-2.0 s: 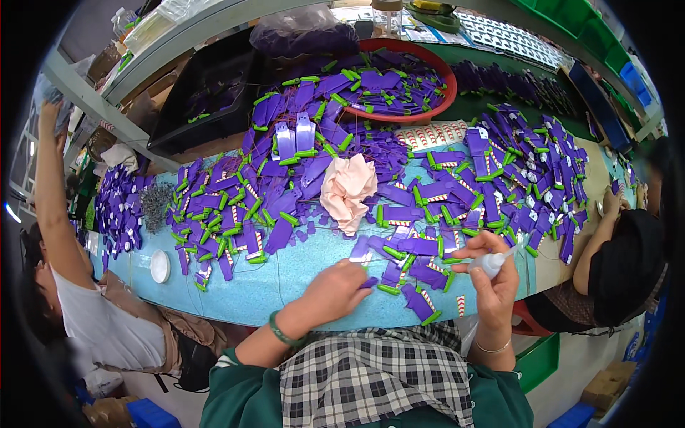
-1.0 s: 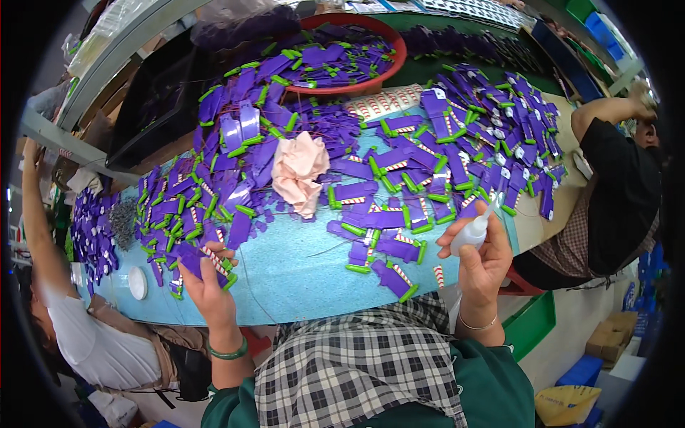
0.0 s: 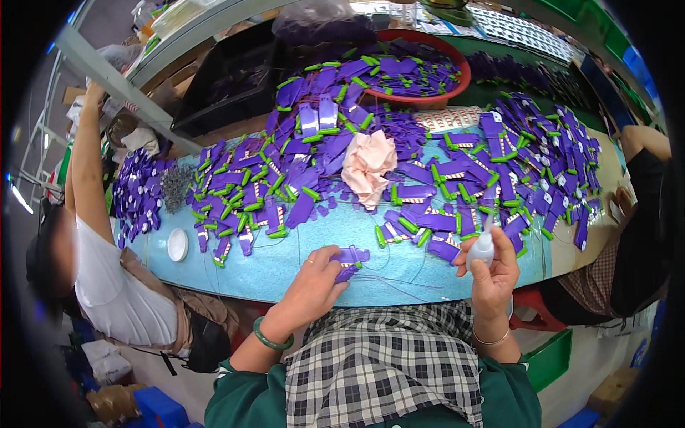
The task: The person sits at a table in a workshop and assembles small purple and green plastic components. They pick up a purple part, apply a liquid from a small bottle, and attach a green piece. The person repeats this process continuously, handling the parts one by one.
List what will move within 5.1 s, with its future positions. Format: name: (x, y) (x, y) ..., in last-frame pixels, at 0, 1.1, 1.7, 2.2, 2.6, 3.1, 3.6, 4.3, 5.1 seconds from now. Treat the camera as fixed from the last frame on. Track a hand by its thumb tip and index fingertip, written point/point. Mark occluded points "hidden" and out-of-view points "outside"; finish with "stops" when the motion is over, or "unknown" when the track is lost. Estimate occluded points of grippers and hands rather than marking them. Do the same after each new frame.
small translucent glue bottle: (482, 249) (411, 259) (410, 259) (411, 264) (410, 264) (409, 268) (409, 271) (405, 275) (400, 279)
bunch of purple and green plastic wings: (347, 264) (353, 249) (355, 250) (362, 249) (362, 248) (343, 242) (348, 241) (345, 241) (345, 230)
left hand: (343, 284)/(340, 266) (362, 256)/(370, 243) (364, 260)/(372, 244) (370, 260)/(373, 247) (370, 261)/(372, 246) (353, 248)/(363, 235) (360, 253)/(362, 228) (355, 250)/(360, 223) (358, 246)/(356, 226)
right hand: (472, 260)/(487, 224) (401, 266)/(410, 245) (402, 265)/(408, 244) (402, 271)/(408, 249) (401, 270)/(408, 250) (401, 275)/(406, 257) (401, 276)/(407, 257) (396, 281)/(402, 261) (392, 284)/(396, 265)

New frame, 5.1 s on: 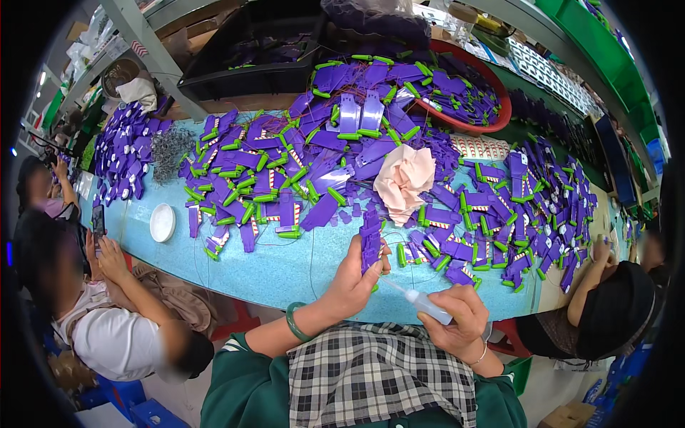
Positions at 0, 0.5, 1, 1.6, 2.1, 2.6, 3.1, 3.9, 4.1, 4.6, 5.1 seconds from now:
small translucent glue bottle: (430, 307) (433, 303) (441, 302) (503, 317) (528, 325) (554, 337) (525, 324) (508, 318) (507, 322) (497, 313) (493, 312)
bunch of purple and green plastic wings: (370, 244) (334, 220) (209, 126) hidden hidden hidden hidden hidden hidden hidden hidden
bunch of purple and green plastic wings: hidden hidden hidden (442, 220) (433, 232) (476, 288) (376, 288) (390, 248) (429, 218) (431, 233) (425, 232)
left hand: (383, 264)/(382, 242) (344, 233)/(337, 207) (217, 123)/(207, 107) (437, 249)/(442, 241) (427, 224)/(439, 211) (467, 300)/(475, 288) (373, 305)/(374, 296) (401, 260)/(399, 244) (427, 229)/(428, 213) (421, 246)/(423, 227) (419, 249)/(420, 224)
right hand: (418, 310)/(432, 295) (419, 307)/(435, 292) (428, 306)/(446, 292) (484, 317)/(512, 307) (515, 327)/(534, 318) (547, 342)/(557, 333) (515, 329)/(530, 316) (492, 320)/(514, 308) (493, 324)/(514, 313) (482, 316)/(503, 304) (477, 314)/(499, 303)

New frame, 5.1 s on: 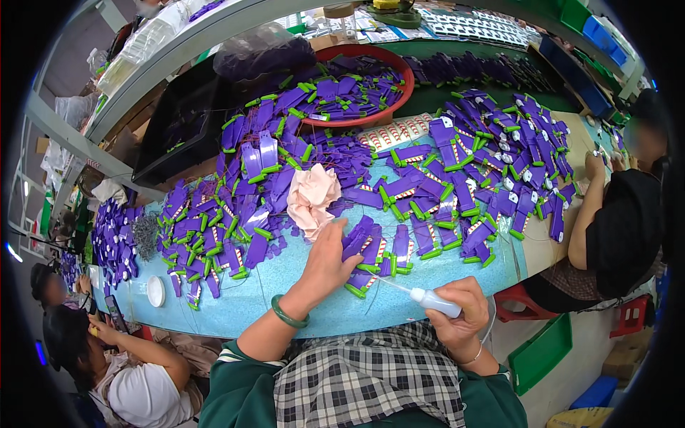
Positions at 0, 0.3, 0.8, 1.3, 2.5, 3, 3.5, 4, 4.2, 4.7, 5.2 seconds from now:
small translucent glue bottle: (437, 303) (419, 306) (399, 303) (392, 303) (390, 308) (389, 306) (388, 310) (388, 313) (385, 313) (384, 313) (380, 315)
bunch of purple and green plastic wings: (356, 239) (336, 261) (337, 284) (335, 285) (325, 283) (323, 283) (332, 277) (323, 280) (318, 278) (319, 278) (325, 271)
left hand: (357, 256)/(348, 233) (354, 270)/(350, 247) (349, 296)/(357, 277) (345, 303)/(354, 281) (339, 298)/(347, 261) (337, 299)/(344, 260) (345, 289)/(340, 256) (339, 292)/(343, 257) (332, 290)/(339, 254) (335, 289)/(334, 253) (339, 283)/(328, 250)
right hand: (420, 309)/(437, 292) (403, 312)/(419, 295) (390, 306)/(398, 292) (384, 307)/(390, 292) (384, 312)/(389, 298) (381, 312)/(386, 296) (382, 315)/(387, 301) (380, 318)/(387, 303) (378, 319)/(384, 304) (377, 319)/(383, 303) (374, 320)/(377, 305)

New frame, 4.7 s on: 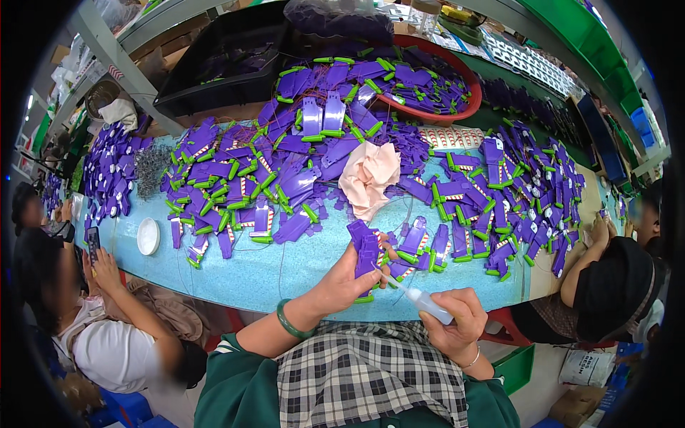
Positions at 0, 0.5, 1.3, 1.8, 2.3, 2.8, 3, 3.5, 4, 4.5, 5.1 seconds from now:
small translucent glue bottle: (430, 306) (426, 307) (432, 300) (455, 311) (478, 319) (491, 321) (484, 319) (478, 320) (476, 319) (471, 320) (452, 314)
bunch of purple and green plastic wings: (365, 259) (368, 253) (192, 126) hidden hidden hidden hidden hidden hidden hidden hidden
bunch of purple and green plastic wings: hidden hidden (415, 240) (430, 232) (416, 210) (424, 280) (405, 268) (422, 281) (426, 282) (412, 267) (394, 276)
left hand: (383, 274)/(384, 237) (379, 268)/(377, 232) (199, 134)/(189, 120) (412, 241)/(408, 221) (393, 210)/(394, 198) (405, 293)/(408, 281) (382, 285)/(380, 274) (399, 287)/(400, 277) (399, 297)/(404, 280) (378, 274)/(385, 259) (390, 284)/(389, 262)
right hand: (419, 310)/(435, 296) (416, 311)/(430, 297) (419, 305)/(435, 291) (440, 312)/(463, 301) (462, 321)/(486, 310) (474, 324)/(498, 313) (467, 323)/(491, 311) (460, 323)/(485, 312) (460, 322)/(483, 311) (455, 322)/(479, 311) (437, 316)/(459, 304)

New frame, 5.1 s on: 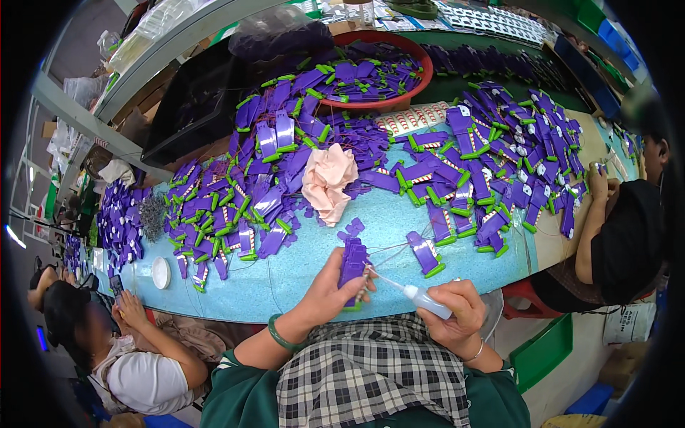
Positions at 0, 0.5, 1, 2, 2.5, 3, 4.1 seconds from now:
small translucent glue bottle: (429, 303) (399, 292) (395, 284) (411, 292) (410, 298) stops
bunch of purple and green plastic wings: (353, 272) (366, 294) (358, 291) (345, 274) (350, 268) (335, 269) (339, 267)
left hand: (366, 280)/(364, 259) (381, 304)/(393, 274) (375, 292)/(386, 270) (363, 279)/(369, 254) (368, 276)/(366, 251) (354, 271)/(358, 247) (359, 273)/(357, 247)
right hand: (416, 307)/(431, 292) (385, 301)/(397, 279) (384, 291)/(393, 271) (403, 296)/(411, 281) (401, 302)/(410, 286) stops

